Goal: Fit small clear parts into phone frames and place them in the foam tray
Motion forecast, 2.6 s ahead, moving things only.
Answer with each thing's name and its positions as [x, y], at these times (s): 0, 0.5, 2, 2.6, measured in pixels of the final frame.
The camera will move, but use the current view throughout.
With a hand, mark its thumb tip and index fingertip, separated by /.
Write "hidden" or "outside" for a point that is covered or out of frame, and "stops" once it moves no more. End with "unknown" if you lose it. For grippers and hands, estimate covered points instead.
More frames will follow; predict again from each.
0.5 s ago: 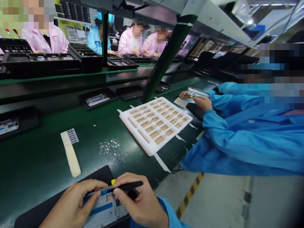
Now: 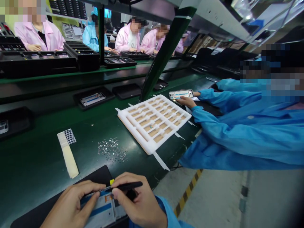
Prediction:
phone frame with blue strips: [104, 208] [104, 208] [102, 207] [105, 199]
black tweezers: [123, 187] [126, 188] [125, 187] [138, 170]
left hand: [101, 190]/[107, 188] [102, 190]/[104, 187] [91, 189]/[91, 181] [70, 144]/[67, 142]
right hand: [114, 191]/[110, 190] [115, 190]/[111, 190] [116, 187]/[111, 186] [129, 169]/[126, 168]

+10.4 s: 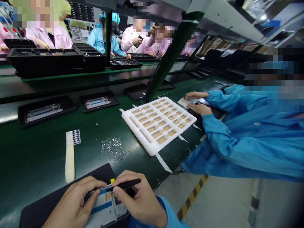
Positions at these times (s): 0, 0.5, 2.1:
phone frame with blue strips: [105, 206] [105, 206] [108, 201]
black tweezers: [124, 185] [124, 183] [141, 178]
left hand: [102, 188]/[110, 187] [103, 187]/[107, 187] [94, 185]/[94, 175]
right hand: [114, 187]/[110, 188] [114, 186]/[110, 187] [130, 175]/[126, 174]

